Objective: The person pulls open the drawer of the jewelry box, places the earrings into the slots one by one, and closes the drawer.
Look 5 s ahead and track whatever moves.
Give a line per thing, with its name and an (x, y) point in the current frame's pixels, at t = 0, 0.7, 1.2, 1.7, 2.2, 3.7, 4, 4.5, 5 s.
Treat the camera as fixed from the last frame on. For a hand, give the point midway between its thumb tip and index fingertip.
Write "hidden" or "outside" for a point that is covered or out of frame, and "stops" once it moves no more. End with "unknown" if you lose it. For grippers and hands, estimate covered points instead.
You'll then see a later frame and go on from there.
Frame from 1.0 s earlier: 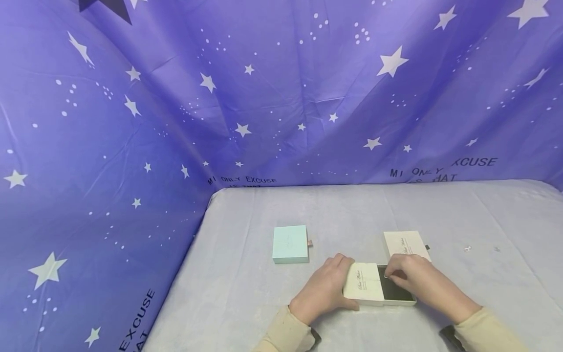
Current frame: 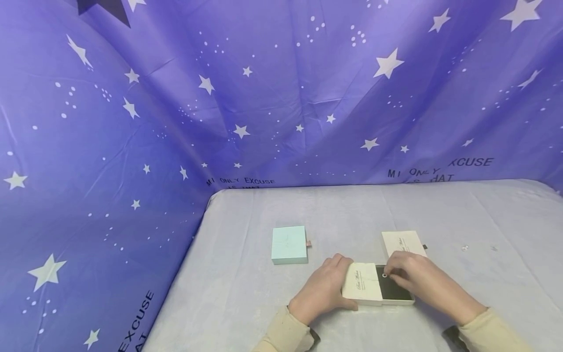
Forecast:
small silver earring: (464, 247) (464, 247) hidden hidden hidden hidden hidden (441, 254) (430, 256)
right hand: (396, 278) (414, 259) (430, 250) (443, 241) (453, 243) (468, 256) (467, 257) (453, 254) (441, 259)

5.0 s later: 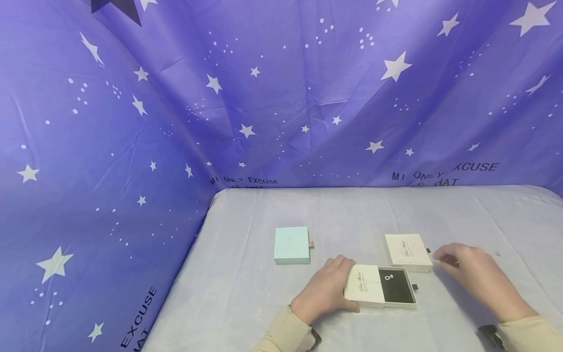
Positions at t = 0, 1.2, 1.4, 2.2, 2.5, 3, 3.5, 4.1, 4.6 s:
small silver earring: (434, 259) (408, 272) (403, 275) hidden hidden hidden hidden hidden hidden
right hand: (445, 263) (418, 276) (413, 280) (398, 291) (398, 294) (398, 294) (395, 283) (400, 288) (402, 298)

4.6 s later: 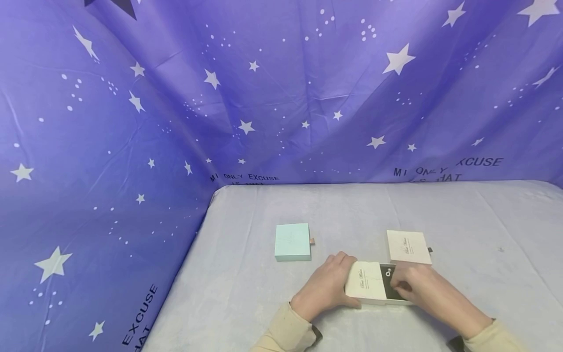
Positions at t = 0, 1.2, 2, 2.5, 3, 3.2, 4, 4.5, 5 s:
right hand: (404, 296) (402, 294) (423, 276) (422, 283) (423, 287) (423, 286) (402, 287) (392, 287) (384, 282)

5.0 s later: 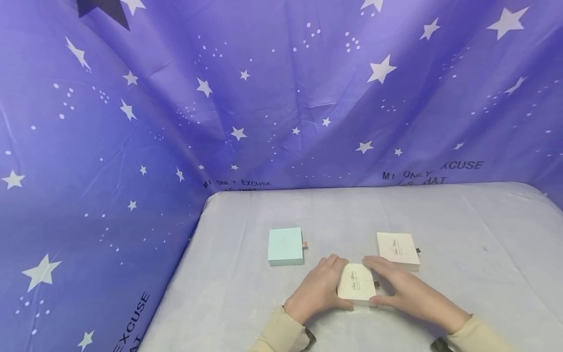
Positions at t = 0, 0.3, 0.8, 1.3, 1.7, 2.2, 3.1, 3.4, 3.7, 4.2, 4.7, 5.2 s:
cream jewelry box with drawer: (356, 285) (355, 284) (356, 280) (348, 260) (345, 252) stops
left hand: (359, 290) (358, 290) (359, 285) (350, 261) (349, 253) (349, 252) (338, 253) (322, 248) (310, 246) (298, 247) stops
right hand: (374, 281) (372, 285) (371, 283) (364, 265) (361, 257) (361, 256) (348, 251) (337, 251) (324, 251) (312, 250) (308, 252) (308, 254)

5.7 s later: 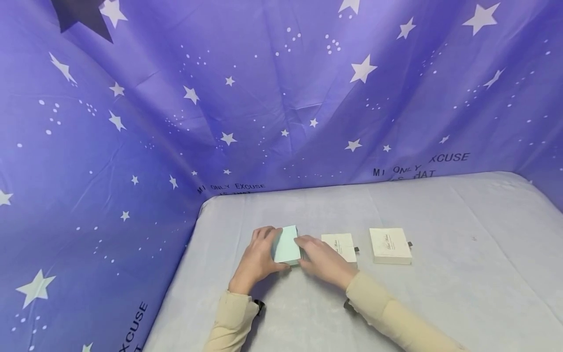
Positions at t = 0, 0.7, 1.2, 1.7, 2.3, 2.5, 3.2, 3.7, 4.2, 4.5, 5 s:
mint green jewelry box with drawer: (284, 245) (296, 253) (307, 265) (315, 274) (327, 280) (332, 279) (336, 283) stops
left hand: (292, 249) (305, 257) (317, 268) (326, 279) (336, 286) (340, 284) (344, 289) stops
right hand: (304, 252) (318, 259) (330, 269) (338, 280) (348, 286) (353, 284) (362, 286) (359, 290) (364, 288) (371, 286) (384, 285)

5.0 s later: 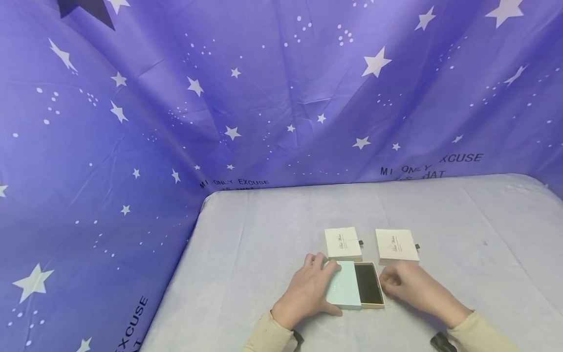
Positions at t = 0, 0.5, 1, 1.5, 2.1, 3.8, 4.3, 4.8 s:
right hand: (390, 288) (401, 290) (400, 282) (420, 262) (452, 245) unknown

